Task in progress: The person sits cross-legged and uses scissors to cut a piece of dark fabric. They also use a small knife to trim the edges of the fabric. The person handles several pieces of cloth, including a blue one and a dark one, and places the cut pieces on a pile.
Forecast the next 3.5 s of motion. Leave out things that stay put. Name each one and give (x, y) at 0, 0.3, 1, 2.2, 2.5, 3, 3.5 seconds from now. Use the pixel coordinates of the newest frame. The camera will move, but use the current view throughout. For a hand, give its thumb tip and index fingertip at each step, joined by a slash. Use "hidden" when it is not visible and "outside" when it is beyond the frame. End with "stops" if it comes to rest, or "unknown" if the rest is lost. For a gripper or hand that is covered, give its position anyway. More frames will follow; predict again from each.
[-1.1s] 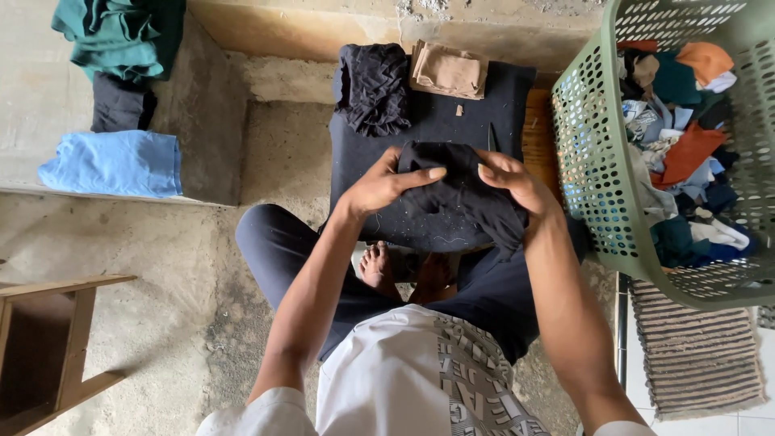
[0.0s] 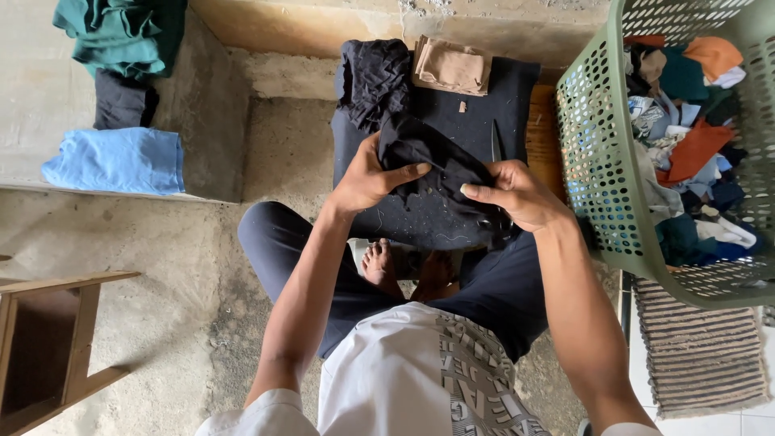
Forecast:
black fabric piece: (438, 160) (436, 153) (445, 158) (436, 170) (436, 175) (435, 170) (435, 182)
left hand: (425, 172)/(423, 148) (429, 154)/(427, 133) (432, 157)/(428, 131) (437, 210)/(416, 138) (439, 213)/(415, 141) (433, 192)/(428, 154) (397, 169)/(394, 154)
right hand: (466, 192)/(474, 192) (470, 175)/(470, 172) (479, 190)/(466, 162) (460, 216)/(451, 170) (466, 215)/(459, 190) (446, 202)/(460, 203) (465, 198)/(473, 186)

